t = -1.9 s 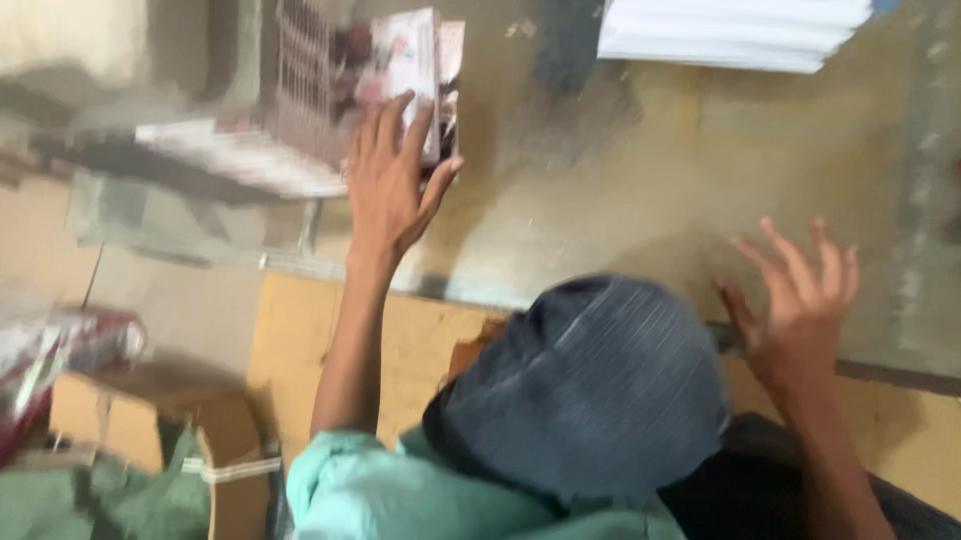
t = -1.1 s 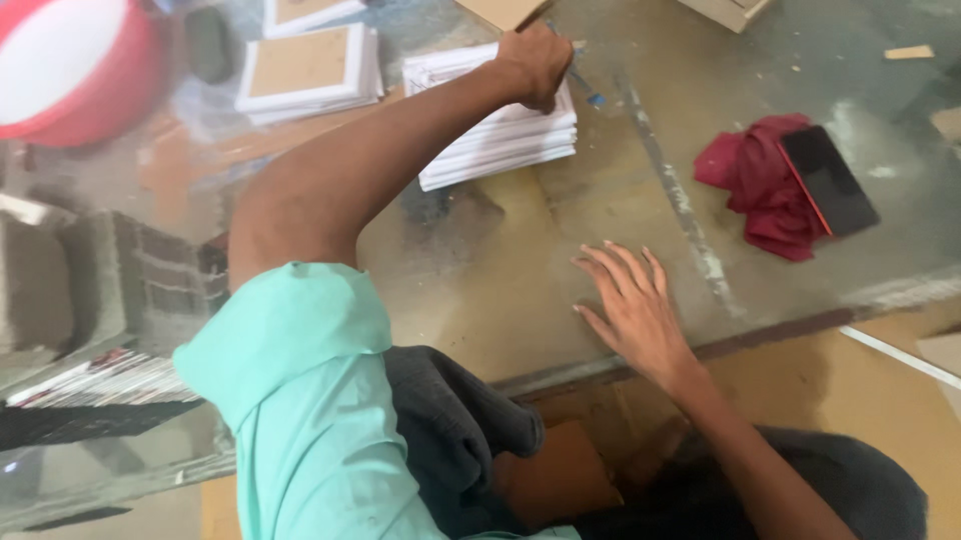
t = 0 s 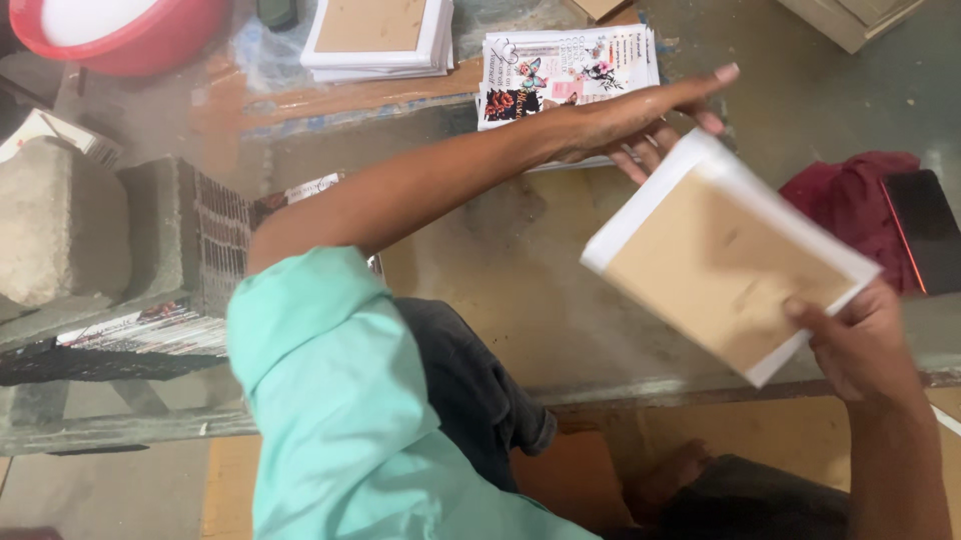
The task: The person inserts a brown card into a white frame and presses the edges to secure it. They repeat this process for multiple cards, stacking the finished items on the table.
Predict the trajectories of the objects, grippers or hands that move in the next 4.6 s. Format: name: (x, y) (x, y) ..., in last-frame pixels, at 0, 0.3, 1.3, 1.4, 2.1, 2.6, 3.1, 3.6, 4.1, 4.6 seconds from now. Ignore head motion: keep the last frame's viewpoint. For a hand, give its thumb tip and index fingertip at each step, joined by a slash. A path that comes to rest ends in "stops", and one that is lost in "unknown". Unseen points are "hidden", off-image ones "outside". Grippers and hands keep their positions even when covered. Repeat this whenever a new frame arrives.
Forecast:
brown card with white floral-printed wrapper: (728, 261) (684, 306) (659, 302) (656, 301) (652, 298) (648, 298) (680, 293) (706, 264) (668, 303) (651, 277)
left hand: (721, 82)/(715, 134) (648, 277)/(676, 279) (626, 275)/(665, 249) (622, 277)/(659, 251) (595, 267)/(631, 262) (596, 258)/(608, 253) (670, 239)/(620, 252) (715, 87)/(727, 98) (633, 280)/(671, 257) (606, 262)/(648, 242)
right hand: (789, 303)/(786, 275) (744, 330)/(740, 303) (711, 294)/(702, 263) (707, 297)/(700, 266) (640, 313)/(700, 261) (661, 329)/(746, 281) (669, 317)/(778, 271) (750, 322)/(748, 305) (709, 305)/(728, 279) (695, 283)/(694, 266)

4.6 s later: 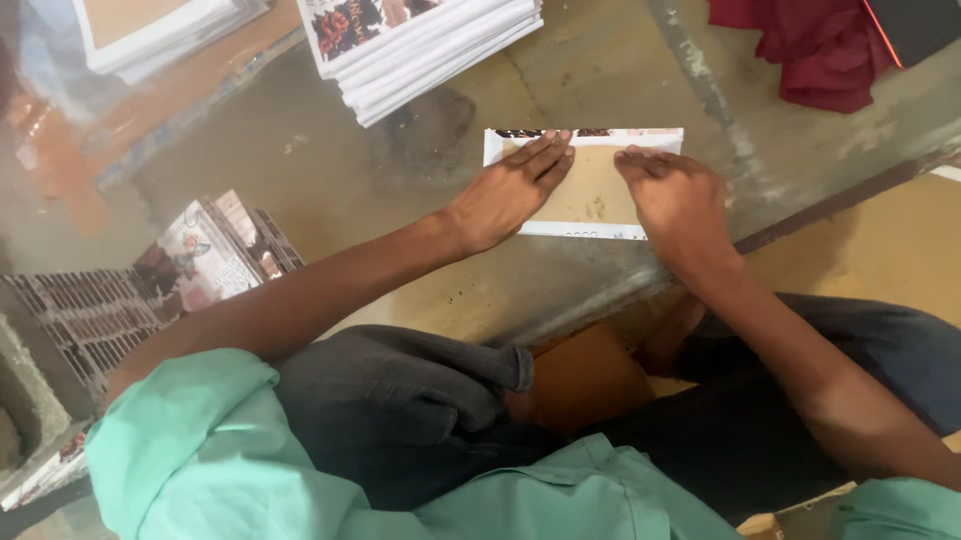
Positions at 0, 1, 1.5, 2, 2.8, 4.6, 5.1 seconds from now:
brown card with white floral-printed wrapper: (584, 185) (575, 184) (565, 200) (566, 176) (536, 196) (518, 218) (518, 216)
left hand: (531, 187)/(567, 147) (553, 209)/(563, 144) (572, 141)/(546, 125) (502, 138)/(531, 147) (473, 132)/(487, 139) unknown
right hand: (630, 175)/(624, 155) (565, 237)/(613, 137) (571, 245)/(587, 133) (595, 128)/(588, 118) (566, 114)/(562, 112) (536, 202)/(606, 94) (525, 269)/(565, 129)

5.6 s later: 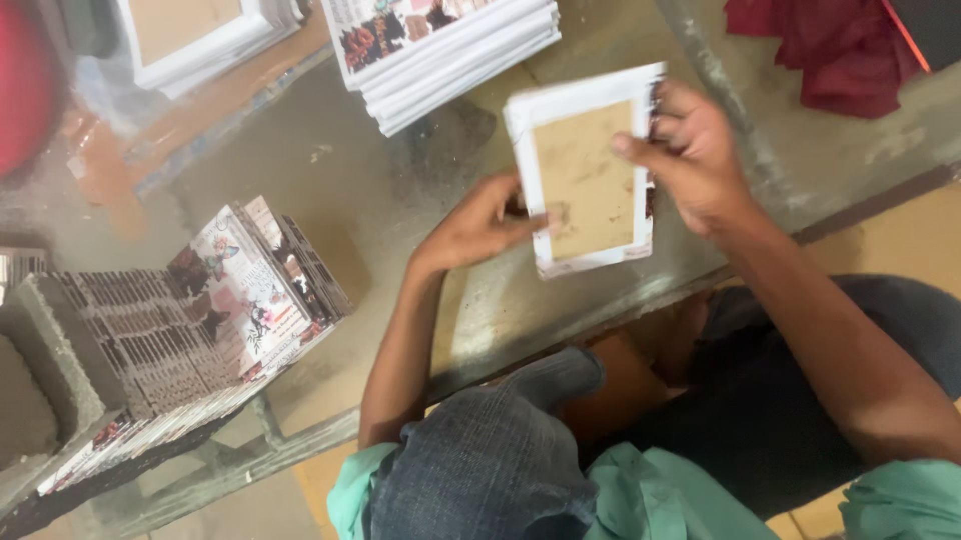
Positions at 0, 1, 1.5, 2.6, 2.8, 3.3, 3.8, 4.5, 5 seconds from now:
brown card with white floral-printed wrapper: (587, 172) (555, 226) (543, 247) (543, 235) (544, 248) (515, 267) (226, 283) stops
left hand: (541, 196)/(551, 172) (510, 167)/(521, 158) (534, 225)/(537, 195) (614, 83)/(617, 68) (693, 148)/(728, 100) (563, 181)/(546, 179) (233, 337)/(198, 335) (418, 89)/(393, 62) outside
right hand: (618, 140)/(630, 89) (599, 172)/(584, 149) (579, 217)/(581, 172) (560, 243)/(628, 142) (561, 246)/(631, 151) (580, 288)/(589, 191) (576, 260)/(608, 171) (591, 251)/(602, 171) (572, 237)/(581, 159)

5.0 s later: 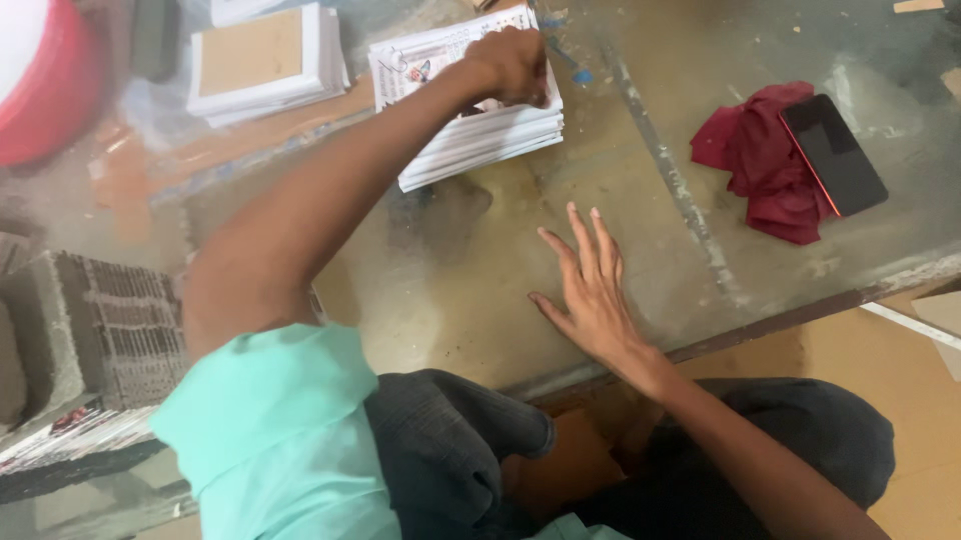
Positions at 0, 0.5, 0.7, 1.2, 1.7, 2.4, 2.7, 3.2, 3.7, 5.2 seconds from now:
left hand: (541, 101)/(535, 85) (524, 113)/(515, 96) (527, 112)/(520, 97) (532, 100)/(528, 99) (513, 67)/(510, 86) (511, 81)/(509, 92) (516, 76)/(514, 90) (522, 81)/(520, 94) (525, 68)/(518, 82) unknown
right hand: (535, 296)/(548, 230) (530, 303)/(539, 243) (529, 302)/(537, 243) (529, 302)/(536, 244) (529, 303)/(535, 248) (529, 302)/(533, 251) (534, 200)/(550, 140) (545, 126)/(543, 77) (550, 126)/(537, 80) (507, 88)/outside

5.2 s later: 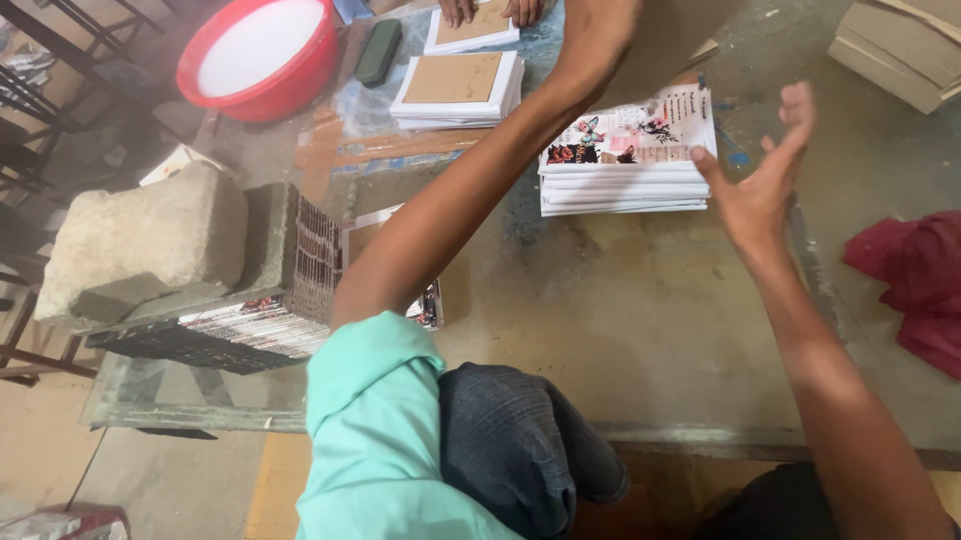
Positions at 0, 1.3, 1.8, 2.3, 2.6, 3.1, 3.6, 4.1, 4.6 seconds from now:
brown card with white floral-printed wrapper: hidden (668, 313) (674, 321) (673, 312) (671, 310) (670, 313) (658, 325) (662, 314) (643, 308)
right hand: (694, 153)/(784, 93) (708, 301)/(715, 274) (713, 309)/(707, 296) (674, 317)/(687, 280) (672, 325)/(730, 286) (670, 325)/(753, 303) (625, 336)/(637, 294) (635, 337)/(665, 280) (629, 333)/(703, 275)

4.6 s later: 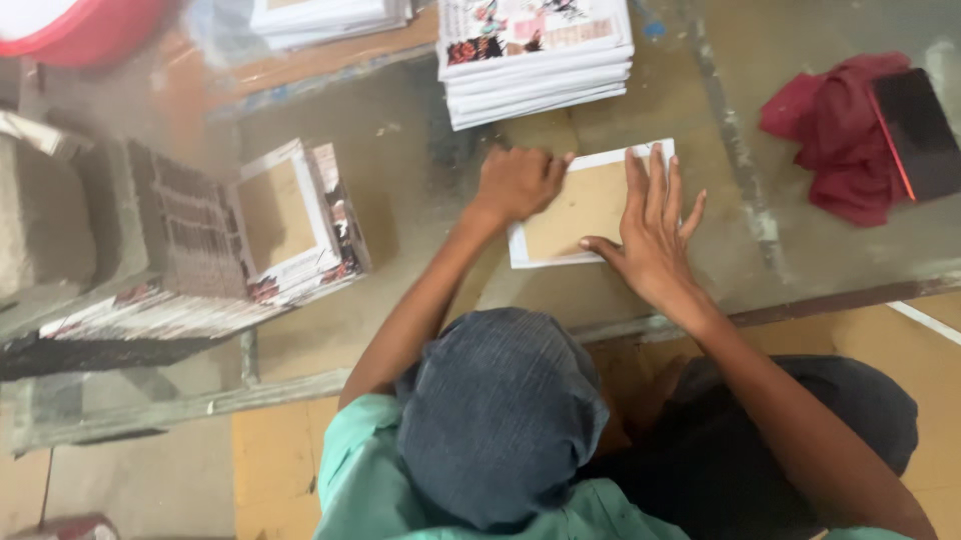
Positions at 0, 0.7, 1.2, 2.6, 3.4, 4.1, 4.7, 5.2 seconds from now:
brown card with white floral-printed wrapper: (590, 207) (619, 228) (591, 198) (581, 208) (564, 217) (557, 216) (561, 210) (656, 213)
left hand: (567, 160)/(538, 160) (601, 216)/(645, 169) (544, 186)/(577, 154) (567, 211)/(575, 182) (509, 260)/(463, 211) (550, 248)/(505, 184) (556, 168)/(536, 156) (638, 159)/(655, 152)
right hand: (584, 236)/(642, 151) (600, 224)/(611, 191) (638, 178)/(636, 141) (611, 238)/(669, 163) (603, 238)/(632, 171) (547, 253)/(543, 180) (543, 256)/(577, 153) (693, 168)/(697, 152)

